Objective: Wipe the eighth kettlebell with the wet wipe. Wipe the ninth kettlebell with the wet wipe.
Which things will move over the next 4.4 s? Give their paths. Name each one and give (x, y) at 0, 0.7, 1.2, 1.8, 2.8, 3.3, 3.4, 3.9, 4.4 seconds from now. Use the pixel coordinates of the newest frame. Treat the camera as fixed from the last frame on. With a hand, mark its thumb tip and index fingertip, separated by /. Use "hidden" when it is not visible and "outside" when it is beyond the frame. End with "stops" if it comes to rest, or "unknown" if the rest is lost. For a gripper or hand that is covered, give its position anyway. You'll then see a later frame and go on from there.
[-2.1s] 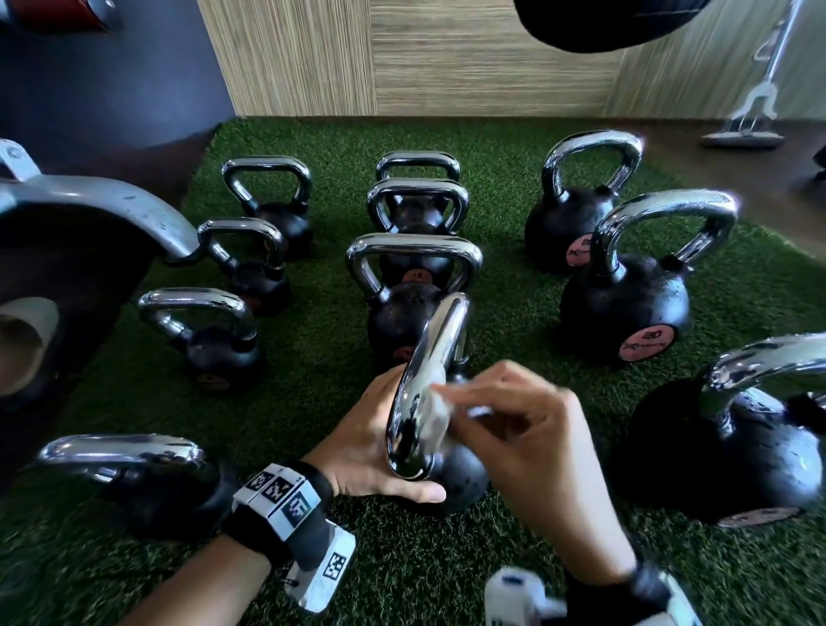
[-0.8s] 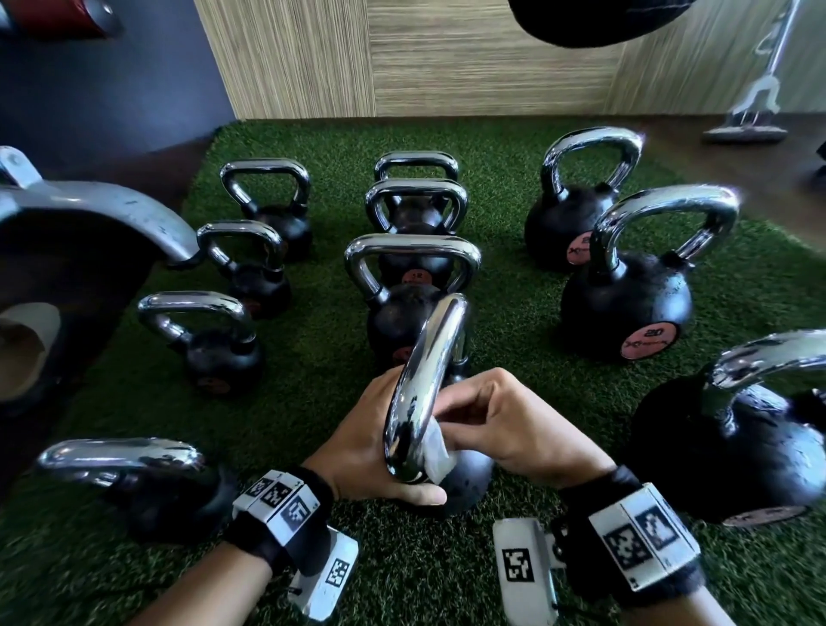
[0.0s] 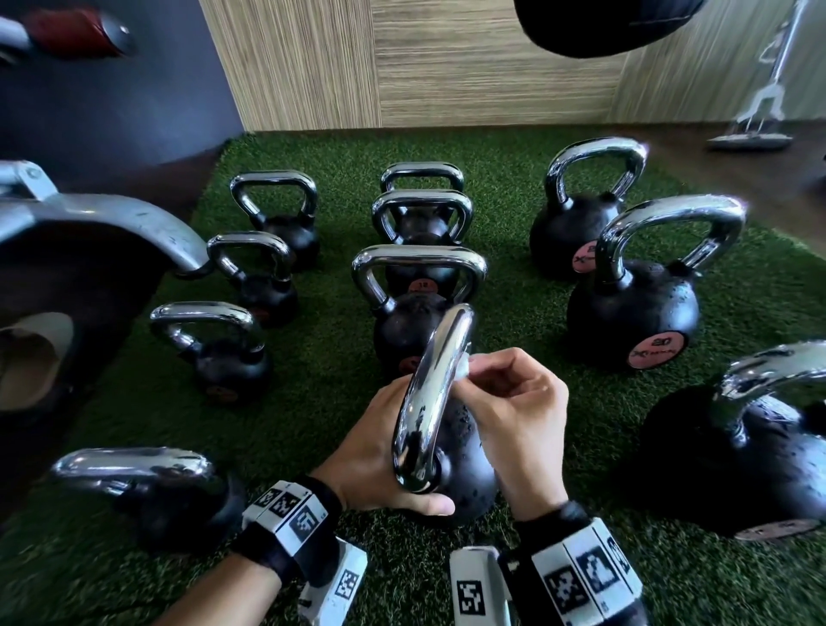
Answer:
white wet wipe: (462, 367) (471, 367) (477, 367) hidden (777, 443) outside outside outside outside
black kettlebell with chrome handle: (441, 426) (441, 424) (439, 421) (447, 427) (440, 443) stops
black kettlebell with chrome handle: (742, 445) (742, 445) (742, 445) (742, 445) (742, 445) (779, 443) (777, 436) (786, 438) (781, 427)
left hand: (451, 505)/(443, 378) (451, 503)/(433, 367) (450, 475)/(400, 356) (393, 437)/(431, 341) (649, 429)/(664, 337) (789, 433)/(700, 392) (784, 430)/(697, 405) (778, 421)/(660, 398) (767, 428)/(655, 391)
right hand: (451, 382)/(466, 372) (462, 349)/(472, 352) (479, 367)/(463, 353) (461, 380)/(483, 378) (755, 472)/(762, 397) outside outside outside outside

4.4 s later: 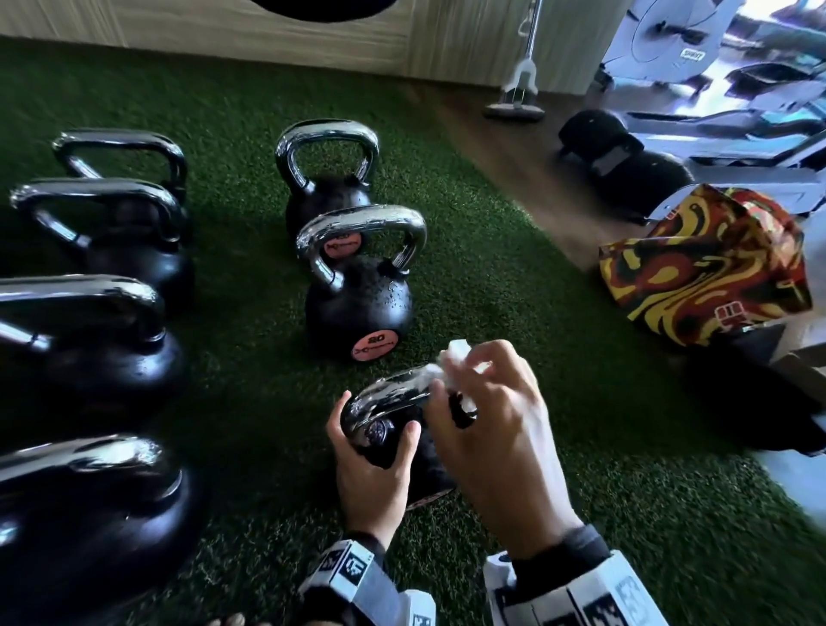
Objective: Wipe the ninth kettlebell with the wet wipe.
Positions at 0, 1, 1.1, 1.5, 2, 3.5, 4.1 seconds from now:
white wet wipe: (452, 365) (503, 418) (488, 433) (453, 446) (415, 388) (339, 404) (393, 339)
black kettlebell with chrome handle: (407, 432) (413, 425) (411, 426) (398, 423) (398, 423) (407, 423) (399, 404)
left hand: (415, 424)/(342, 401) (392, 400)/(376, 393) (391, 403)/(377, 396) (418, 420)/(426, 461) (394, 396)/(409, 373) (356, 424)/(340, 405) (392, 341)/(391, 336)
right hand: (443, 377)/(441, 365) (496, 426)/(503, 409) (485, 434)/(489, 421) (463, 466)/(462, 449) (484, 370)/(498, 383) (435, 426)/(456, 400) (436, 454)/(425, 469)

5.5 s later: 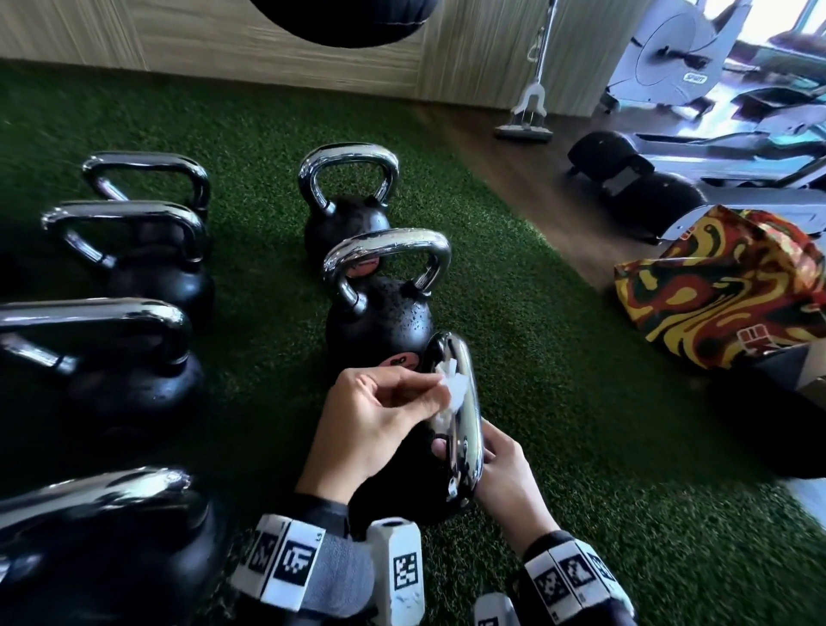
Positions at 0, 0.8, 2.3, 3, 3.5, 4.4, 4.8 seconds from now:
white wet wipe: (448, 392) (422, 471) (513, 393) (466, 375) (471, 351) (425, 406) (426, 420)
black kettlebell with chrome handle: (426, 439) (427, 433) (439, 430) (435, 429) (431, 423) (423, 403) (422, 406)
left hand: (445, 404)/(441, 389) (426, 476)/(426, 454) (458, 486)/(418, 401) (441, 496)/(440, 389) (440, 491)/(438, 386) (442, 451)/(427, 374) (437, 460)/(448, 394)
right hand: (440, 458)/(449, 415) (463, 414)/(467, 397) (508, 395)/(517, 378) (468, 367)/(472, 360) (473, 351)/(474, 337) (423, 413)/(433, 397) (420, 420)/(422, 402)

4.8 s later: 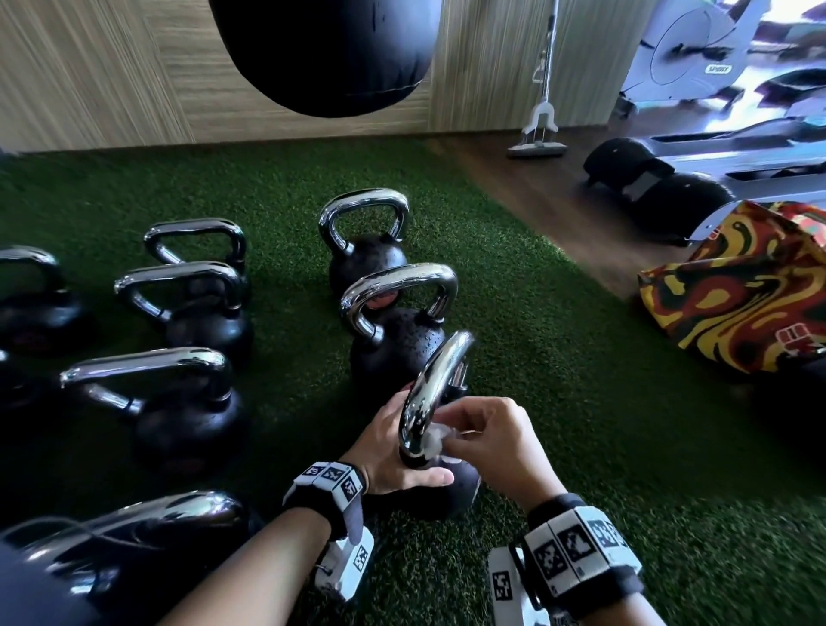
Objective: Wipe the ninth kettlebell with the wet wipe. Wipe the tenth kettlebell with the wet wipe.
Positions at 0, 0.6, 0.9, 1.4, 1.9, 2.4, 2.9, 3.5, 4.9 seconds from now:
white wet wipe: (438, 441) (450, 449) (457, 453) (475, 401) (479, 388) (481, 386) (483, 385) hidden (422, 255)
black kettlebell with chrome handle: (436, 428) (435, 450) (436, 448) (440, 452) (440, 449) (443, 448) (448, 451) (450, 466) (436, 412)
left hand: (454, 480)/(461, 416) (449, 513)/(441, 415) (449, 513)/(437, 409) (448, 513)/(435, 411) (448, 513)/(430, 402) (440, 517)/(426, 407) (446, 464)/(462, 363) (423, 476)/(484, 382) (404, 341)/(391, 333)
right hand: (432, 442)/(433, 425) (430, 473)/(413, 478) (442, 450)/(434, 453) (449, 422)/(471, 408) (477, 394)/(484, 396) (463, 410)/(473, 411) (446, 409)/(449, 378) (486, 432)/(511, 417) (416, 265)/(402, 240)

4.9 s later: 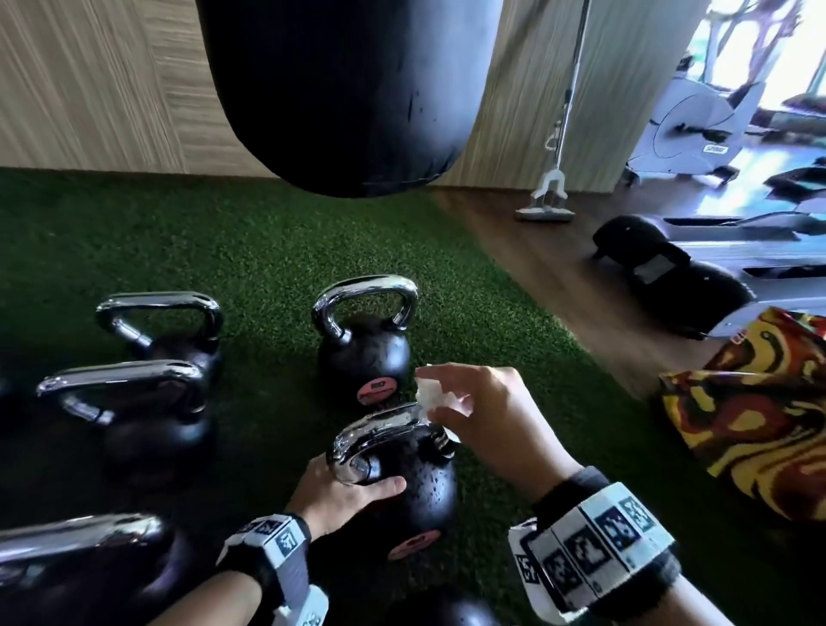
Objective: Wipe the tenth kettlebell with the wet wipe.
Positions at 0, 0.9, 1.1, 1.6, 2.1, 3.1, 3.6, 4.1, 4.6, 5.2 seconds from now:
white wet wipe: (440, 401) (476, 401) (488, 420) (485, 446) (448, 352) (429, 415) (387, 423) (320, 455) (357, 493) (350, 412)
black kettlebell with chrome handle: (398, 484) (407, 461) (414, 467) (430, 473) (449, 471) (449, 471) (429, 474) (428, 475) (430, 476) (405, 449)
left hand: (404, 489)/(389, 476) (401, 479)/(395, 432) (402, 478)/(396, 437) (406, 473)/(391, 452) (355, 367)/(362, 377) (435, 415)/(432, 385) (386, 436)/(385, 410) (329, 460)/(329, 445) (367, 478)/(362, 517) (357, 405)/(359, 412)
right hand: (432, 412)/(417, 378) (469, 408)/(460, 390) (477, 422)/(466, 402) (480, 456)/(464, 439) (453, 363)/(440, 338) (480, 445)/(451, 385) (442, 468)/(448, 459) (446, 464)/(440, 447) (449, 465)/(441, 445) (454, 465)/(431, 456)

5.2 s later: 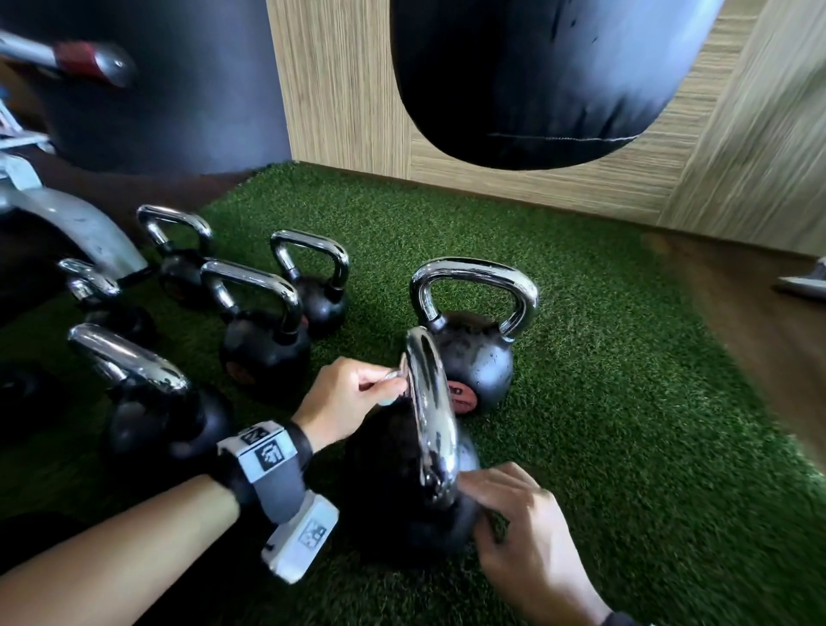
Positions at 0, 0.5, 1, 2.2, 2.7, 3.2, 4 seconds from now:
white wet wipe: (391, 387) (396, 362) (401, 333) (366, 460) (370, 492) (397, 376) (434, 390)
black kettlebell with chrome handle: (416, 452) (397, 447) (400, 442) (407, 445) (404, 447) (407, 441) (412, 448)
left hand: (401, 384)/(402, 393) (398, 387)/(407, 402) (401, 339)/(413, 325) (368, 472)/(376, 460) (365, 489)/(384, 475) (388, 386)/(399, 353) (384, 517)/(422, 443)
right hand: (483, 522)/(447, 483) (416, 454)/(431, 401) (421, 453)/(435, 407) (426, 454)/(439, 412) (426, 448)/(437, 416) (417, 394)/(411, 358) (433, 392)/(436, 383)

